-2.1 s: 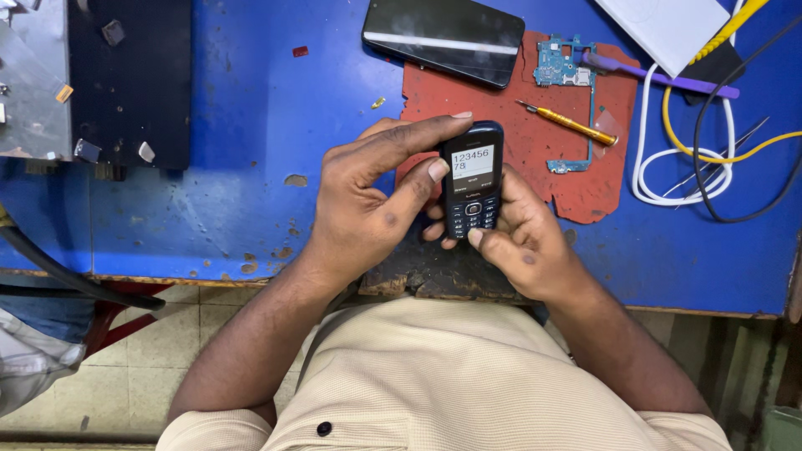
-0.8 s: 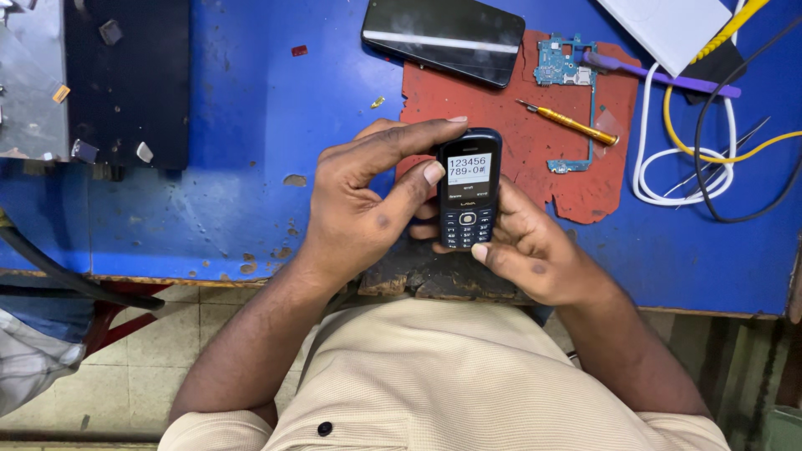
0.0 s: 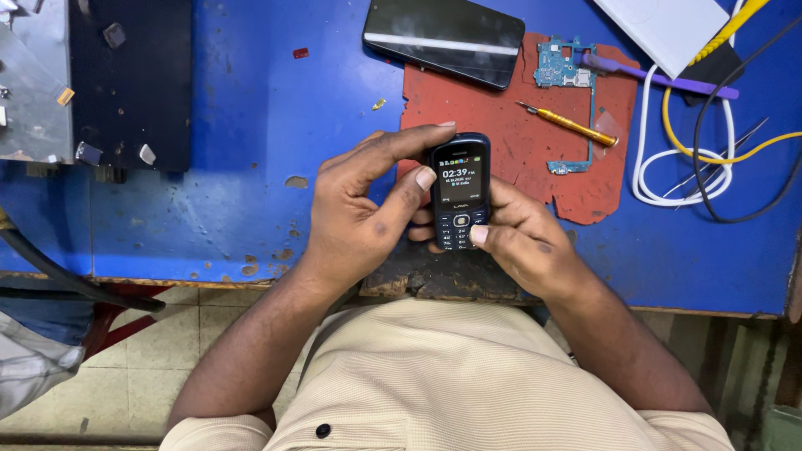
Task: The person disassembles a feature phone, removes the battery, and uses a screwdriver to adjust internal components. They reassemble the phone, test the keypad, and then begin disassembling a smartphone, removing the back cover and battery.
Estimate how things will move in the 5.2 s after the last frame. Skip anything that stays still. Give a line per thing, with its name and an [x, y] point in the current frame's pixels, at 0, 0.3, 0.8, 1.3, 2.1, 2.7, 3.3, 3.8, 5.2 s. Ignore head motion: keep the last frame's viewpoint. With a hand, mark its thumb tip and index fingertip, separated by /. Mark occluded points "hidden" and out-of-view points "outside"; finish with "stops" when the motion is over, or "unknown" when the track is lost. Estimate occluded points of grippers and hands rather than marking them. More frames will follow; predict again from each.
black keypad feature phone: [461, 192] [459, 186] [457, 186] [334, 111] [258, 111] stops
smartphone body: [444, 39] [444, 39] [444, 39] [444, 39] [481, 164] [481, 180] [481, 154] [490, 154] [561, 153]
left hand: [427, 174]/[442, 129] [424, 169]/[436, 123] [425, 170]/[438, 120] [352, 146]/[326, 49] [437, 192]/[379, 82] [432, 156]/[410, 129] [433, 115]/[409, 87] [434, 115]/[411, 95] [544, 174]/[516, 106]
right hand: [474, 230]/[437, 185] [477, 225]/[443, 178] [475, 221]/[441, 172] [471, 139]/[469, 64] [502, 171]/[526, 171] [501, 214]/[519, 177] [522, 210]/[549, 139] [521, 208]/[561, 138] [524, 138]/[585, 61]

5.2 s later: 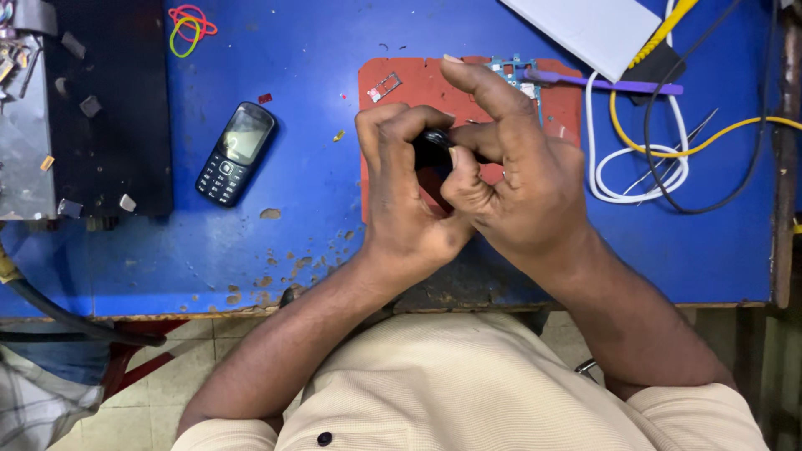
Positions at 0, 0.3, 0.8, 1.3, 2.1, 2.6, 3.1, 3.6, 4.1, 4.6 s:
smartphone body: [435, 150] [472, 164] [490, 166] [497, 161] [505, 148] [423, 150] [428, 162] [416, 144] [407, 166] [394, 180]
left hand: [482, 175]/[437, 118] [488, 176]/[482, 112] [480, 180]/[515, 122] [496, 184]/[550, 146] [493, 204]/[485, 101] [395, 121]/[360, 97] [419, 136]/[375, 113] [447, 170]/[396, 119] [405, 156]/[371, 95] [375, 177]/[353, 85]
right hand: [442, 144]/[475, 73] [491, 152]/[519, 72] [519, 165]/[542, 72] [516, 167]/[527, 53] [573, 113]/[593, 14] [509, 198]/[532, 144] [484, 193]/[497, 138] [450, 157]/[458, 89] [458, 165]/[445, 104] [466, 153]/[456, 138]

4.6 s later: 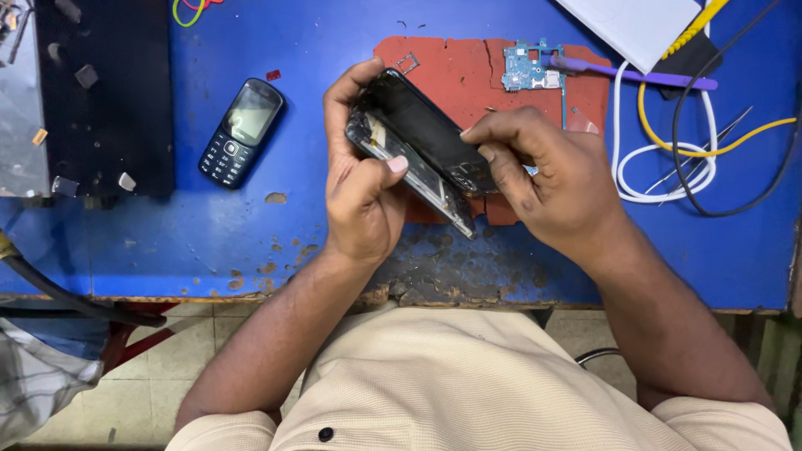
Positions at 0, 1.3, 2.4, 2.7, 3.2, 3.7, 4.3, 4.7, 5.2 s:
smartphone body: [411, 175] [412, 127] [455, 199] [466, 198] stops
black smartphone back cover: [434, 133] [521, 12] [526, 20] stops
purple toothbrush: [633, 74] [633, 74] [633, 74] [633, 74] [633, 74] [631, 73] [605, 67] outside [445, 163]
left hand: [390, 171]/[371, 70] [387, 200]/[365, 113] [427, 243]/[431, 155] [431, 239]/[444, 155] [424, 229]/[442, 143] [430, 228]/[433, 142] [421, 222]/[423, 140] [419, 228]/[414, 133] [414, 234]/[408, 130]
right hand: [487, 150]/[478, 133] outside [481, 243]/[472, 185] [558, 177]/[544, 162] [619, 123]/[612, 111] [638, 111]/[645, 72] [615, 95]/[626, 86] [638, 76]/[649, 62] [454, 211]/[459, 193]

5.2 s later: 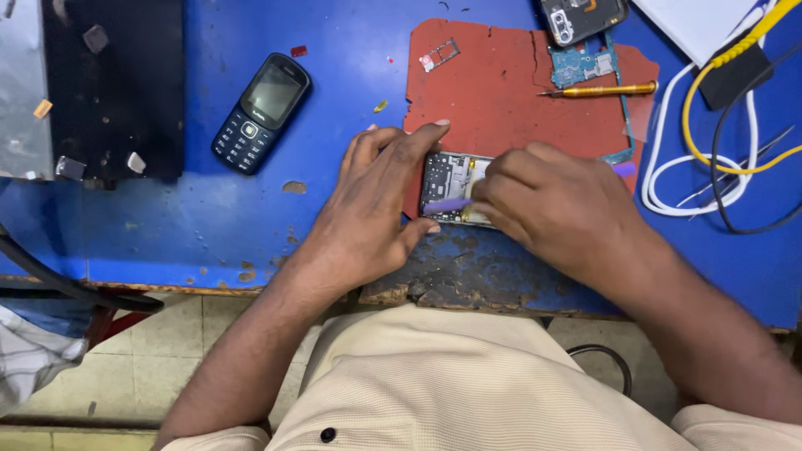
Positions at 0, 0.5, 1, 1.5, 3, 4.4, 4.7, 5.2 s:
purple toothbrush: [526, 188] [517, 171] [613, 180] [667, 208] [618, 158] [705, 153] stops
yellow precision screwdriver: [601, 90] [601, 90] [601, 90] [601, 90] [601, 90] [655, 142] [534, 214] [500, 214]
right hand: [478, 213]/[485, 196] [471, 189]/[480, 169] [562, 181]/[574, 171] [595, 198]/[616, 190] [493, 187]/[495, 168] [634, 143]/[667, 137] [527, 224]/[549, 198] [499, 221]/[514, 204]

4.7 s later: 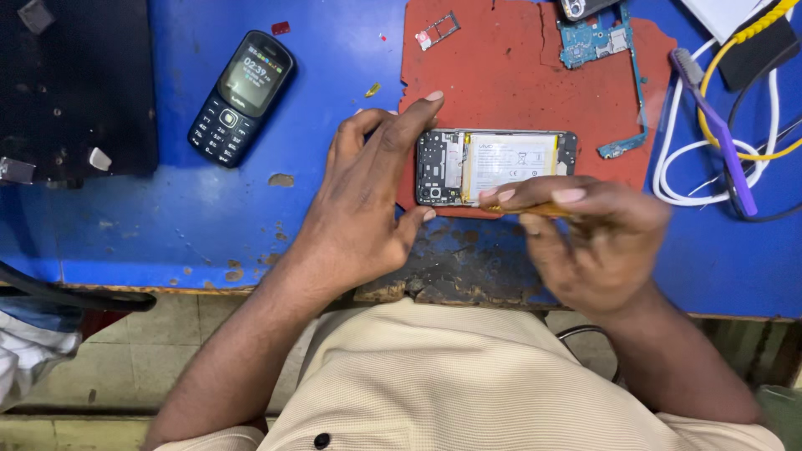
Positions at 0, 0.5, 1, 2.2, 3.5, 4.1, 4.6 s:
yellow precision screwdriver: [539, 209] [502, 209] hidden hidden hidden hidden [552, 182]
left hand: [427, 220]/[432, 97] [426, 217]/[432, 101] [425, 216]/[431, 101] [426, 88]/[433, 79] [423, 166]/[444, 156] [433, 167]/[446, 155] [459, 194]/[466, 171]
right hand: [530, 217]/[555, 190] [500, 213]/[516, 196] [481, 241]/[466, 231] [488, 213]/[437, 230] [516, 217]/[468, 210] [509, 201]/[483, 197] [548, 166]/[571, 143]

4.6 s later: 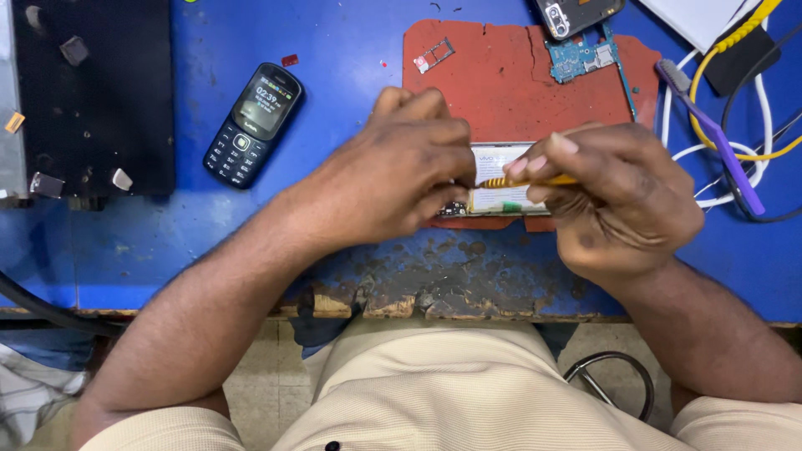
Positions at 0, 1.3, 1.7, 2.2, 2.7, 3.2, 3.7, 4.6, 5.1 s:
yellow precision screwdriver: [536, 180] [479, 173] hidden hidden hidden [484, 168] [515, 135] hidden hidden
left hand: [459, 203]/[463, 182] [426, 148]/[438, 142] [417, 153]/[434, 146] [428, 153]/[440, 147] [436, 164]/[445, 147] [437, 179]/[440, 156] [441, 164]/[442, 146] [427, 139]/[433, 128] [430, 138]/[432, 130]
right hand: [533, 169]/[545, 141] [503, 162]/[459, 161] [512, 168]/[471, 163] [514, 177]/[471, 165] [491, 165]/[466, 149] [514, 157]/[492, 134] [508, 128]/[520, 78] [503, 149]/[465, 139] [498, 135]/[467, 114]

